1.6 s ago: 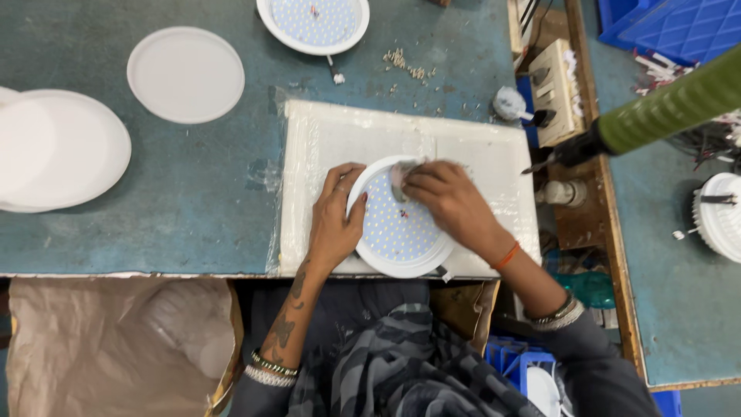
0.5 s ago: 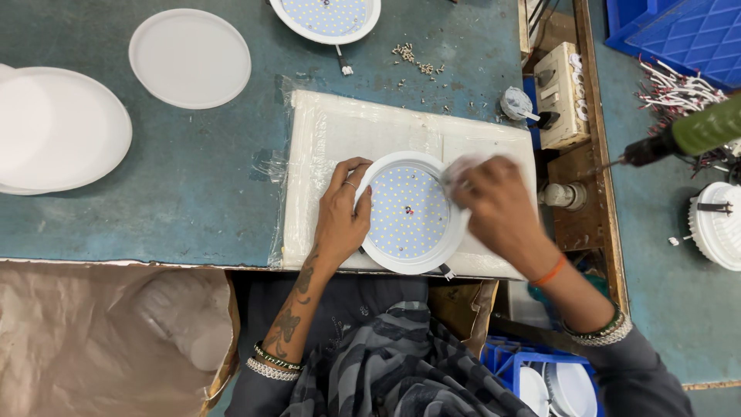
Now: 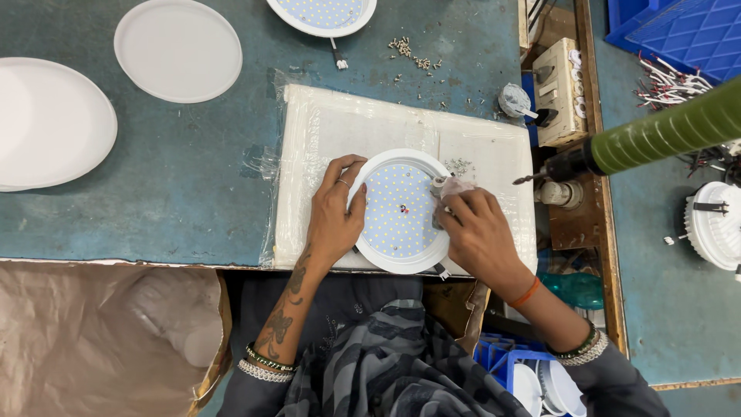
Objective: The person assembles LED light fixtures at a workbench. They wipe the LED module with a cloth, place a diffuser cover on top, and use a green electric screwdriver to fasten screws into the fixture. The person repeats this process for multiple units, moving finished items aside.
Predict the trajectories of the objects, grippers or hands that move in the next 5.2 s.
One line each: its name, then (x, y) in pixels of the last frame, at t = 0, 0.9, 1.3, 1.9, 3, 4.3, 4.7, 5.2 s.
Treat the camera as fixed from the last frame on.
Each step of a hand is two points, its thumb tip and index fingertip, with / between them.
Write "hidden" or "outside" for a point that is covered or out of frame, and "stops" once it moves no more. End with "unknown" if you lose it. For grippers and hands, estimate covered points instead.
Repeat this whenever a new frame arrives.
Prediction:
round white LED light fixture: (403, 211) (401, 212) (400, 212) (402, 213) (402, 214) (419, 225) stops
patterned wiping cloth: (449, 197) (448, 199) (400, 172) (418, 171) (425, 170) (377, 212) (360, 200) (272, 158)
left hand: (361, 188)/(365, 165) (357, 185)/(361, 163) (357, 185)/(362, 163) (356, 189)/(359, 166) (356, 190)/(358, 167) (394, 206)/(402, 188) (339, 174)/(370, 170) (287, 161)/(268, 124)
right hand: (456, 229)/(442, 216) (472, 222)/(445, 213) (407, 200)/(388, 183) (427, 201)/(397, 179) (422, 204)/(403, 178) (433, 263)/(396, 212) (461, 265)/(436, 189) (385, 287)/(371, 246)

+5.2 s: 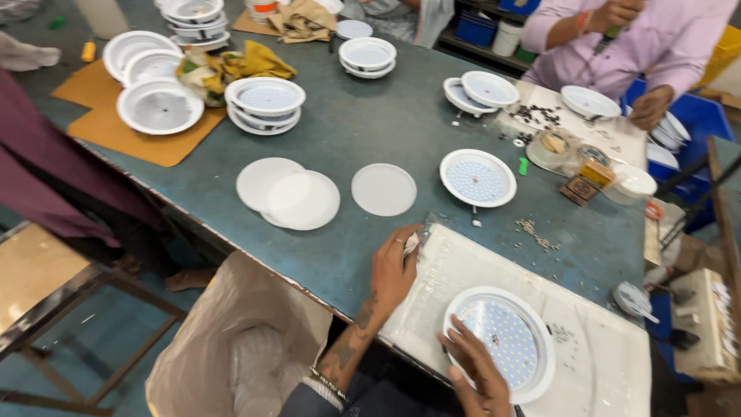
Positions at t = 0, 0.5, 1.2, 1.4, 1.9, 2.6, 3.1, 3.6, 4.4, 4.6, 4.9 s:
patterned wiping cloth: (412, 243) (374, 242) (391, 208) (421, 242) (448, 261) (404, 307) (451, 263) (382, 327) (372, 302) stops
translucent white diffuser disc: (303, 199) (302, 202) (380, 272) (391, 267) (402, 280) (416, 259) (409, 276) (402, 260) (359, 247) stops
left hand: (421, 247)/(418, 225) (278, 208)/(249, 191) (375, 245)/(382, 213) (386, 258)/(379, 216) (389, 260)/(389, 225) (388, 268)/(381, 245) (394, 282)/(404, 247) (376, 267)/(368, 248) (343, 247)/(327, 229) stops
right hand: (454, 366)/(454, 332) (384, 277)/(378, 249) (398, 240)/(392, 223) (418, 251)/(420, 240) (444, 264)/(449, 261) (412, 295)/(404, 296) (447, 277)/(458, 276) (383, 312)/(383, 316) (391, 338)/(389, 314) (398, 327)/(394, 309) (391, 325)/(392, 308)

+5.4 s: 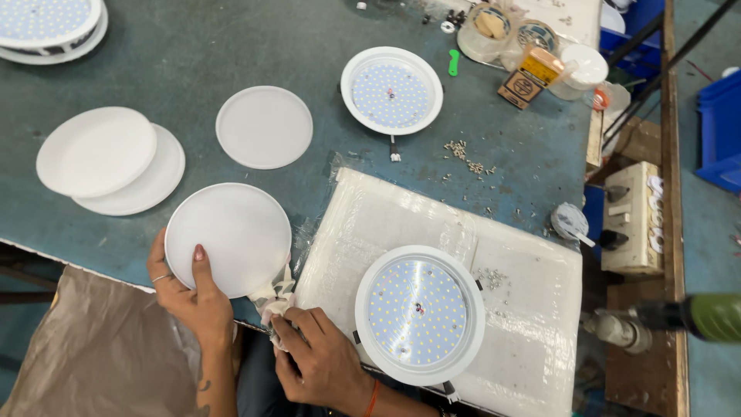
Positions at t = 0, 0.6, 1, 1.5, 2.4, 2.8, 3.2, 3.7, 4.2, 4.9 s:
round white LED light fixture: (419, 314) (419, 314) (419, 314) (419, 314) (422, 288) (423, 280) (427, 314) (423, 337) (434, 339) (434, 339)
patterned wiping cloth: (276, 305) (275, 298) (286, 290) (294, 305) stops
translucent white diffuser disc: (228, 240) (227, 240) (228, 239) (224, 241) (235, 254) (223, 265) (245, 245) (250, 241) outside (475, 390)
left hand: (199, 246)/(170, 230) (198, 248)/(167, 230) (202, 251)/(171, 228) (195, 254)/(158, 231) (209, 264)/(169, 241) (215, 278)/(164, 263) (230, 265)/(193, 242) (235, 265)/(208, 245) outside/(430, 415) (420, 384)/(426, 309)
right hand: (283, 354)/(275, 317) (296, 339)/(279, 302) (292, 338)/(278, 303) (467, 364)/(479, 348) unknown

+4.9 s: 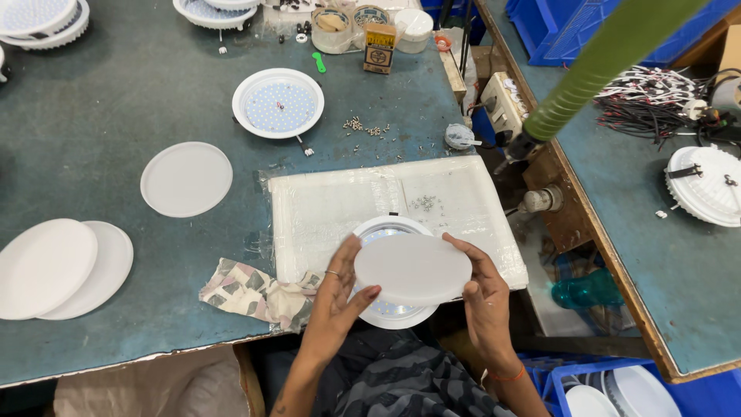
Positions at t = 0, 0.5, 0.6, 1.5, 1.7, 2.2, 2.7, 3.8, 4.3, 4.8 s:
translucent white diffuser disc: (412, 270) (406, 268) (404, 277) (408, 272) (408, 269) (403, 274) (417, 276) (394, 270) stops
left hand: (374, 289)/(357, 239) (397, 304)/(347, 241) (396, 309)/(359, 248) (357, 282)/(355, 248) (349, 277)/(355, 247) (339, 270)/(353, 250) (389, 309)/(362, 243) (367, 311)/(360, 251) (373, 308)/(358, 245) (391, 301)/(363, 238)
right hand: (468, 284)/(452, 243) (454, 290)/(468, 254) (448, 304)/(461, 258) (459, 295)/(463, 253) (459, 294)/(462, 253) (452, 293)/(457, 267) (454, 311)/(472, 250) (425, 317)/(434, 257) (421, 314)/(434, 256) (410, 311)/(426, 257)

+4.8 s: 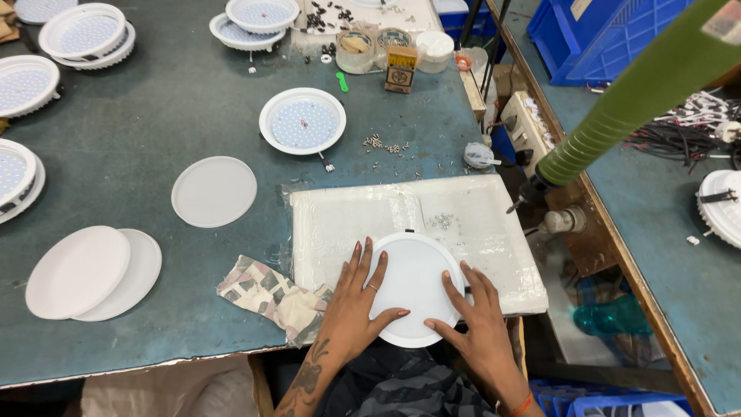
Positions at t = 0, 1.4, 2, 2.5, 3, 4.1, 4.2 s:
round white LED light fixture: (412, 290) (444, 282) (447, 287) (436, 304) (435, 299) (416, 293) (417, 293)
left hand: (407, 314)/(381, 251) (431, 313)/(430, 259) (426, 307)/(433, 256) (434, 319)/(450, 264) (422, 311)/(446, 275) (419, 309)/(423, 272) (419, 308)/(423, 272)
right hand: (426, 325)/(443, 272) (442, 278)/(447, 259) (463, 304)/(464, 274) (469, 308)/(463, 287) (453, 282)/(463, 300) (423, 306)/(428, 280) (425, 306)/(430, 282)

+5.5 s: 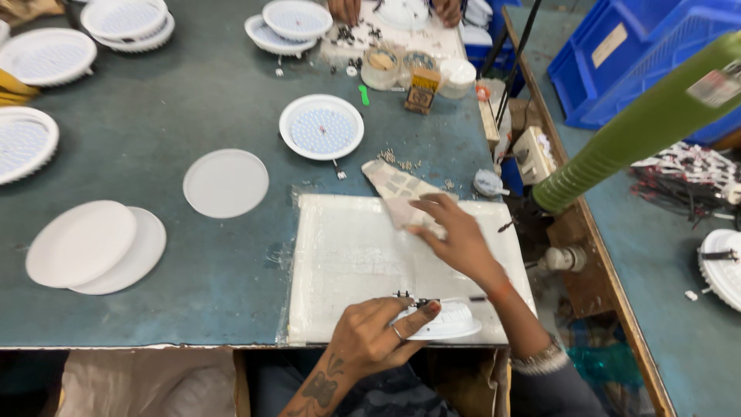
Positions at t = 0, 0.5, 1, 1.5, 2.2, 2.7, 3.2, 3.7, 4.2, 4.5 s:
patterned wiping cloth: (403, 195) (360, 187) (281, 224) stops
round white LED light fixture: (322, 126) (322, 126) (324, 135) (311, 160) (307, 181) stops
left hand: (425, 338)/(437, 303) (431, 337)/(427, 294) (429, 342)/(424, 296) (418, 321)/(419, 282) (418, 340)/(418, 305) (432, 337)/(439, 302) (436, 334)/(445, 302) (435, 334)/(449, 311) (431, 339)/(453, 319) (432, 341)/(455, 318)
right hand: (419, 233)/(418, 209) (370, 182)/(350, 171) (310, 174)/(303, 163) (324, 178)/(318, 173) (436, 332)/(419, 275) (436, 330)/(443, 297) (434, 330)/(445, 298) (436, 326)/(448, 301) (515, 292)/(485, 289) (476, 265)/(472, 256)

